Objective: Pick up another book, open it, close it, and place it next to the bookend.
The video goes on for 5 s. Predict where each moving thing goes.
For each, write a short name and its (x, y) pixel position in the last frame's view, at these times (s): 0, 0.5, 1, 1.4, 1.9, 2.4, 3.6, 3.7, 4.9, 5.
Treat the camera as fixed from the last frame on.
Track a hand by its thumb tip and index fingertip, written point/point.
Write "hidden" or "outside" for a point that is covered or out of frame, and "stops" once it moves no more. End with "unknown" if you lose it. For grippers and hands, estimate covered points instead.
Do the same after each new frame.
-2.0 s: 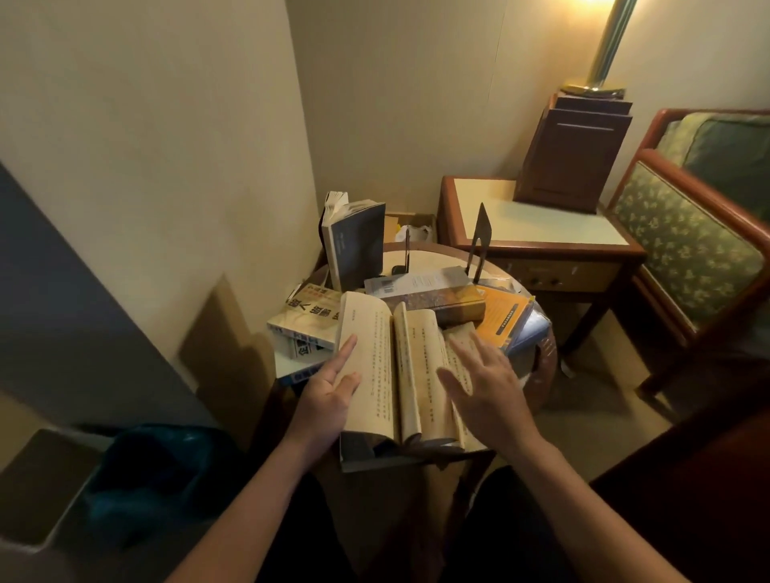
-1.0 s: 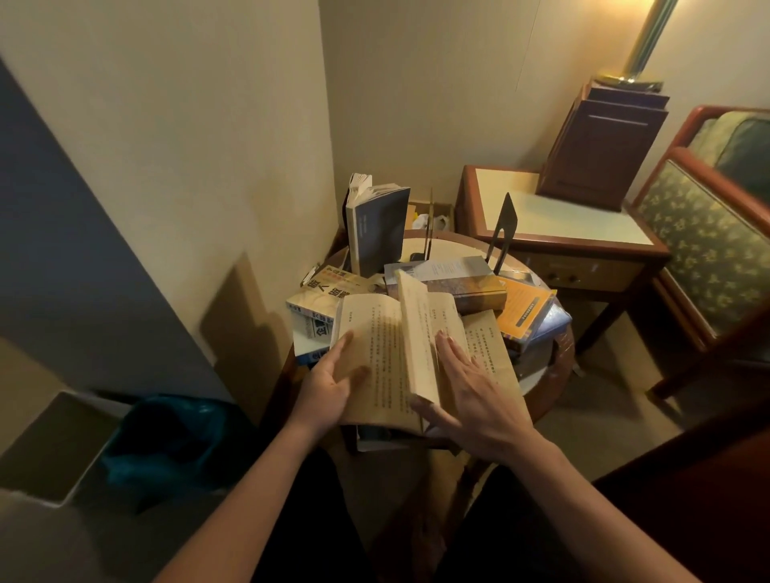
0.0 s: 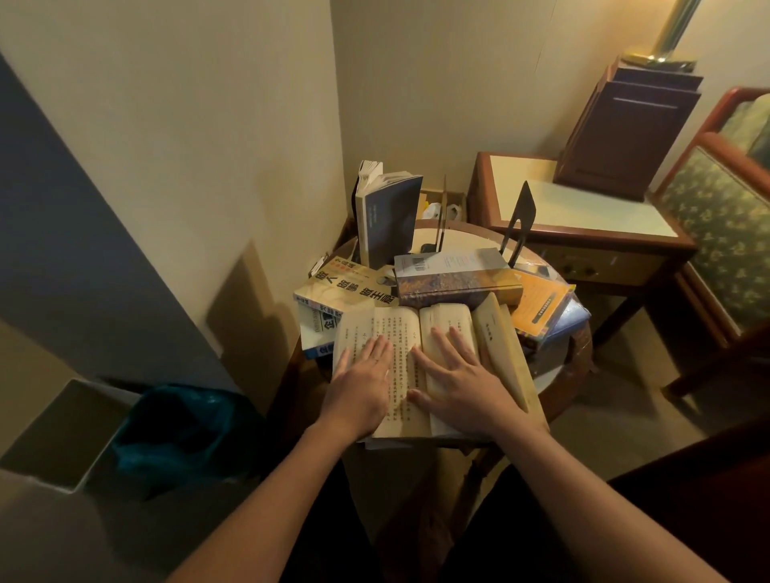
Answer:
left hand: (387, 367)/(389, 333) (381, 387)/(380, 350) (388, 349)/(384, 317) (382, 400)/(380, 363) (377, 366)/(374, 335) (377, 370)/(358, 327) (393, 353)/(359, 314) (393, 365)/(359, 321) (389, 379)/(395, 344) (389, 397)/(393, 360)
right hand: (407, 391)/(413, 341) (407, 391)/(413, 341) (406, 389)/(412, 340) (407, 390)/(412, 341) (410, 383)/(413, 340) (435, 362)/(482, 299) (407, 359)/(389, 332) (418, 346)/(406, 311) (422, 367)/(429, 329) (422, 367)/(429, 329)

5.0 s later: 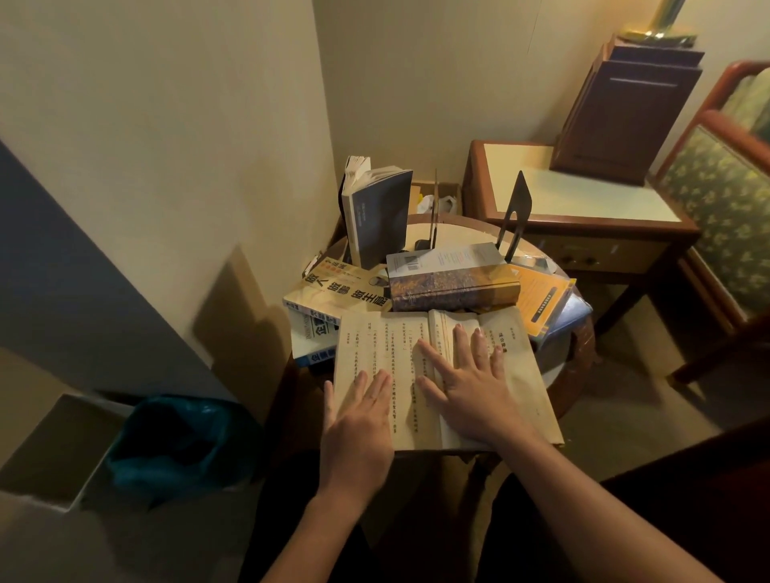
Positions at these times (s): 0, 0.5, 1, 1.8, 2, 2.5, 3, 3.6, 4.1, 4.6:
left hand: (383, 408)/(386, 368) (385, 349)/(386, 317) (389, 394)/(387, 360) (387, 380)/(365, 342) (385, 384)/(361, 344) (354, 350)/(350, 317) (383, 368)/(348, 324) (380, 353)/(389, 321) (380, 402)/(387, 363) (384, 340)/(385, 311)
right hand: (417, 375)/(423, 334) (417, 375)/(423, 334) (417, 375)/(423, 334) (415, 382)/(438, 327) (430, 395)/(470, 327) (389, 355)/(427, 294) (406, 377)/(406, 341) (410, 384)/(414, 340) stops

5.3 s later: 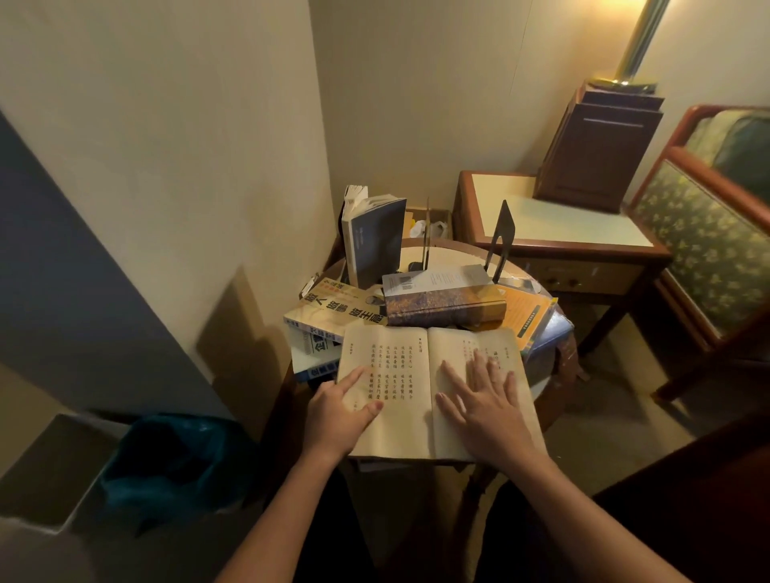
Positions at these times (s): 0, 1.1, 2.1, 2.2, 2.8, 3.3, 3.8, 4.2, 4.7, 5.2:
blue-covered paperback book: (431, 393) (417, 370) (444, 366) (438, 370) (427, 363) (407, 336) (401, 335) (421, 364) (397, 359) (361, 200)
left hand: (379, 400)/(361, 363) (386, 354)/(384, 304) (438, 377)/(427, 346) (423, 359)/(411, 330) (425, 328)/(412, 282) (404, 300)/(383, 259) (394, 303)/(372, 270) (385, 299)/(380, 266) (389, 289)/(405, 277) (364, 151)/(368, 138)
right hand: (438, 394)/(445, 356) (454, 352)/(459, 303) (475, 364)/(467, 326) (475, 359)/(466, 325) (462, 313)/(462, 286) (441, 320)/(443, 291) (434, 317)/(433, 290) (457, 317)/(448, 278) (433, 315)/(428, 276) (441, 283)/(445, 266)

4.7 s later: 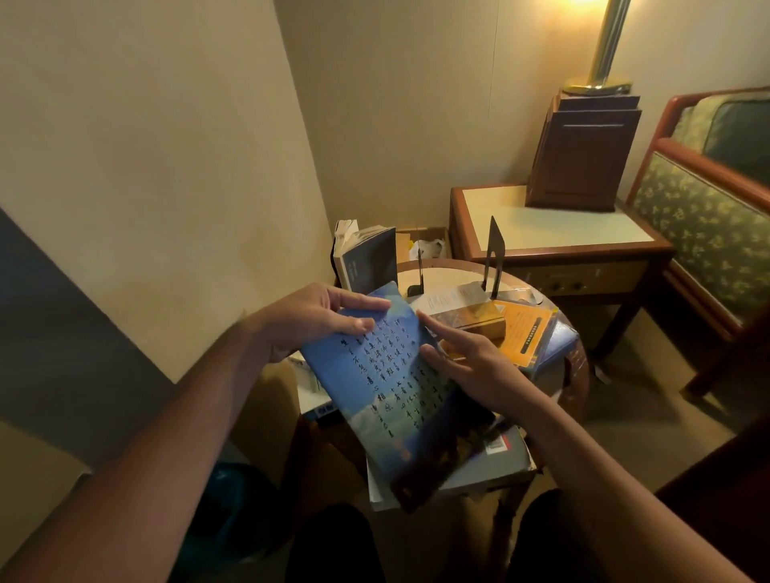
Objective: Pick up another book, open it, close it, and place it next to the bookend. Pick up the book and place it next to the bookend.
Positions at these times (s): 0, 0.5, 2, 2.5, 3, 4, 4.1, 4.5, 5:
blue-covered paperback book: (399, 391) (351, 234) (376, 272) (389, 271) stops
yellow book with dark spine: (426, 448) (426, 448) (426, 448) (426, 448) (426, 448) (426, 409) (425, 409) (424, 404) (414, 369)
left hand: (375, 328)/(391, 313) (344, 192)/(347, 179) (384, 253)/(374, 217) (396, 261)/(380, 224) (397, 298)/(375, 254) (397, 426)/(369, 393) (397, 426)/(370, 389) (389, 417)/(387, 379) (393, 351)/(392, 312)
right hand: (424, 348)/(416, 307) (437, 307)/(441, 288) (426, 306)/(433, 287) (426, 308)/(433, 288) (436, 335)/(443, 306) (437, 430)/(451, 385) (433, 434)/(448, 387) (429, 425)/(446, 380) (413, 385)/(418, 350)

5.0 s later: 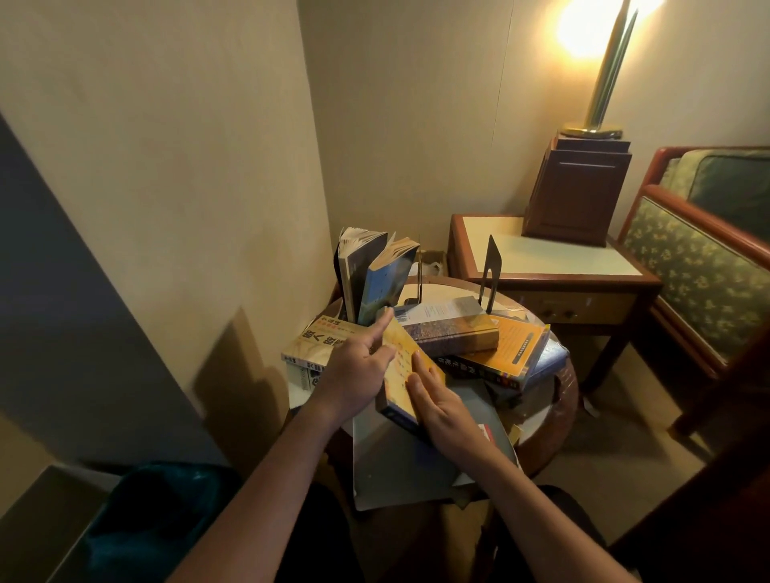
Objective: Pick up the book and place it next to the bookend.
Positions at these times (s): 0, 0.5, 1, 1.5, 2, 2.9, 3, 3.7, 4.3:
blue-covered paperback book: (386, 278) (386, 278) (386, 278) (386, 278) (399, 268) (361, 278) (360, 278) (359, 277) (366, 265)
yellow book with dark spine: (407, 375) (452, 370) (496, 371) (511, 377) (450, 290) (372, 277) (372, 277) (376, 276) (385, 267)
left hand: (391, 339)/(393, 303) (446, 331)/(436, 300) (491, 347)/(487, 320) (482, 365)/(470, 336) (383, 272)/(386, 245) (355, 278)/(349, 239) (355, 276)/(348, 238) (370, 272)/(355, 242) (365, 285)/(351, 250)
right hand: (408, 375)/(414, 345) (457, 336)/(448, 304) (503, 320)/(488, 293) (522, 338)/(506, 301) (474, 253)/(467, 218) (370, 245)/(366, 234) (368, 244)/(361, 239) (365, 241)/(371, 230) (379, 247)/(387, 231)

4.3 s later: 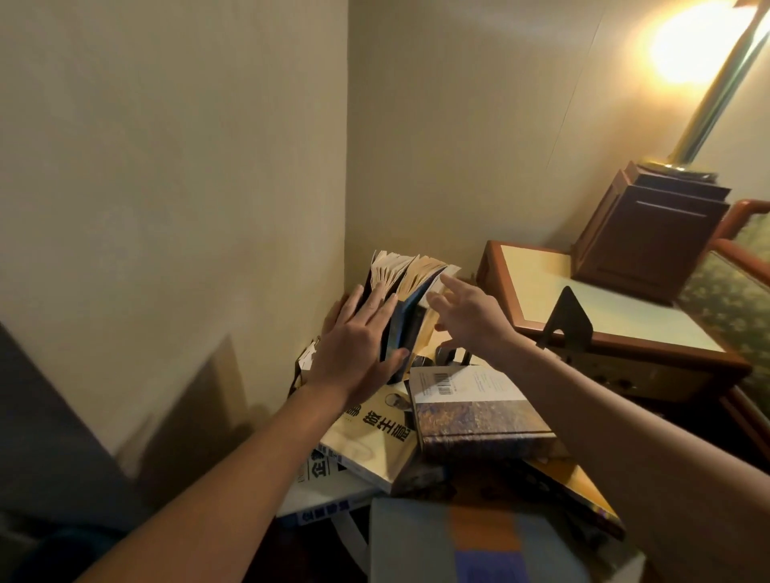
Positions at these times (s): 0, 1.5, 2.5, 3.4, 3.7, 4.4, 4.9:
blue-covered paperback book: (407, 310) (430, 319) stops
yellow book with dark spine: (430, 315) (447, 321) stops
cream book with large black Chinese title: (373, 428) (349, 419) (348, 407) (359, 399) (452, 492) (528, 579) outside
left hand: (407, 343)/(392, 289) (326, 417)/(294, 388) (324, 394)/(302, 347) (328, 369)/(307, 295) (422, 458)/(438, 351) (501, 468)/(516, 452) outside/(602, 548)
right hand: (432, 291)/(442, 268) (376, 439)/(372, 405) (385, 435)/(377, 410) (385, 400)/(394, 337) (463, 413)/(492, 337) (570, 427)/(538, 378) (580, 495)/(581, 420)

